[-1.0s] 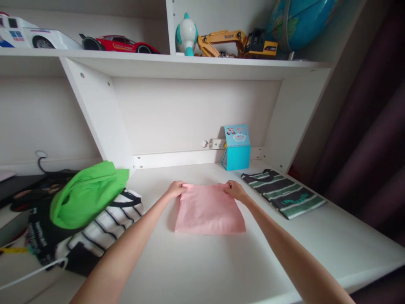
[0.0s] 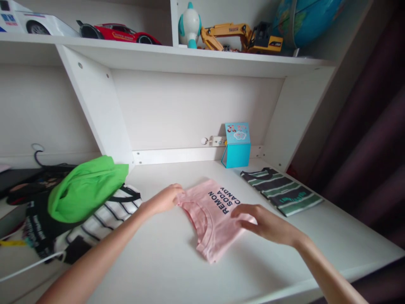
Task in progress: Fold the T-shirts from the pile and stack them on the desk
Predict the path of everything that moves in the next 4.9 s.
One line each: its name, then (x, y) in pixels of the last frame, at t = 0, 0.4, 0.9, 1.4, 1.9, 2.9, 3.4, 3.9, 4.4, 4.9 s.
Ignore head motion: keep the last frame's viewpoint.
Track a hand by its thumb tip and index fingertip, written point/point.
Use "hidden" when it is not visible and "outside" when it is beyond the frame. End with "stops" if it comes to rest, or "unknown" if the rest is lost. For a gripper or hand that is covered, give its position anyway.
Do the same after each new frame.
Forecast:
pink T-shirt with black lettering: (214, 216) (216, 205) (211, 209) (215, 209) (234, 208) (270, 195) (284, 190) (289, 190) (284, 185) (274, 188)
white T-shirt with black stripes: (100, 222) (100, 222) (100, 222) (100, 222) (100, 222) (100, 222) (115, 223) (128, 224) (137, 220) (193, 211)
left hand: (182, 201)/(192, 198) (211, 227)/(215, 220) (204, 208)/(197, 190) (190, 210)/(194, 200) (212, 209)/(215, 195) (197, 190)/(200, 182) unknown
right hand: (238, 224)/(230, 220) (234, 223)/(227, 213) (218, 204)/(219, 189) (239, 210)/(242, 210) (263, 197)/(255, 189) unknown

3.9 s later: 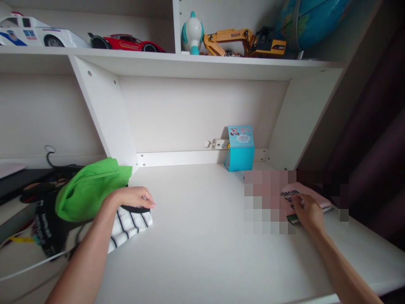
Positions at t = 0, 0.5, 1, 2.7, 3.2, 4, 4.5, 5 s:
pink T-shirt with black lettering: (295, 196) (288, 191) (277, 194) stops
white T-shirt with black stripes: (128, 225) (137, 222) (192, 215) (195, 199) (197, 231) (200, 227) (188, 226) (185, 222)
left hand: (151, 207)/(149, 207) (164, 193)/(166, 198) (181, 169)/(184, 170) (139, 156)/(135, 143) (186, 195)/(183, 184) (188, 198)/(187, 186) (231, 202)/(235, 203) (198, 169)/(204, 164)
right hand: (295, 198)/(293, 196) (266, 189)/(262, 187) (187, 195)/(188, 188) (266, 144)/(267, 131) (216, 188)/(219, 182) (254, 224)/(261, 225) (227, 225)/(240, 208) (156, 263)/(170, 234)

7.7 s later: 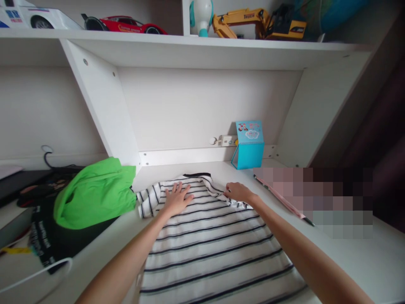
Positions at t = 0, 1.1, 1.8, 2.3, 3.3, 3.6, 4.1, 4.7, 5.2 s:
white T-shirt with black stripes: (212, 236) (212, 241) (210, 235) (213, 229) (232, 236) (233, 233) (231, 231) (225, 231) (227, 233)
left hand: (194, 195)/(190, 185) (193, 195)/(190, 188) (168, 187)/(167, 182) (155, 191)/(154, 187) (198, 161)/(198, 164) (194, 172)/(195, 172) (181, 176)/(180, 172) (197, 185)/(195, 178) (200, 189)/(195, 179)
right hand: (225, 193)/(227, 192) (226, 184)/(219, 181) (217, 207)/(219, 192) outside/(145, 302) (231, 296)/outside (229, 298)/(224, 278) outside/(170, 295) outside/(170, 292) (244, 189)/(245, 188)

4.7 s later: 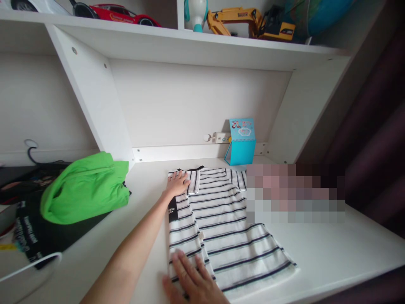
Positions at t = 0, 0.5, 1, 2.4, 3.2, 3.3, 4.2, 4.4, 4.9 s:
white T-shirt with black stripes: (216, 222) (219, 225) (213, 227) (207, 225) (203, 217) (203, 218) (206, 225) (203, 227) (201, 229)
left hand: (191, 180)/(189, 174) (194, 184)/(189, 175) (186, 176)/(189, 177) (182, 179)/(183, 175) (182, 177)/(184, 174) (182, 177)/(184, 174) (184, 178)/(184, 167) (194, 184)/(193, 175) (206, 209)/(203, 191)
right hand: outside/(162, 279) (235, 184)/(237, 183) (208, 172)/(205, 166) (217, 173)/(214, 174) (205, 163)/(206, 164) (205, 162)/(206, 162) (199, 185)/(201, 175) (202, 193)/(203, 182) outside/(241, 270)

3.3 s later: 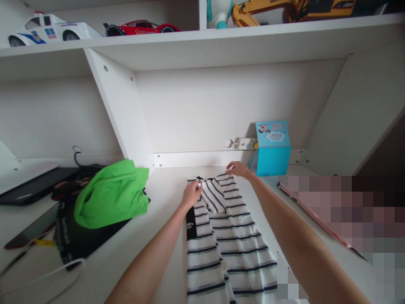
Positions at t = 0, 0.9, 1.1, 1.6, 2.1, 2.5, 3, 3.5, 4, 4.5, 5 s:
white T-shirt with black stripes: (225, 236) (228, 248) (225, 249) (224, 259) (234, 283) (225, 220) (224, 220) (226, 181) (229, 221) (222, 237) (223, 236)
left hand: (201, 187)/(203, 183) (203, 188)/(203, 175) (214, 195)/(213, 184) (230, 232)/(225, 206) outside (204, 193)/(205, 190) (201, 196)/(201, 193) (193, 174)/(195, 168) (211, 211)/(214, 203) (216, 196)/(213, 181) (202, 224)/(196, 203)
right hand: (226, 171)/(227, 171) (220, 198)/(222, 185) (223, 209)/(225, 194) outside outside (241, 191)/(243, 192) (245, 199)/(248, 200) (263, 209)/(261, 207) (254, 220)/(249, 214) (245, 242)/(242, 227) (258, 233)/(256, 219)

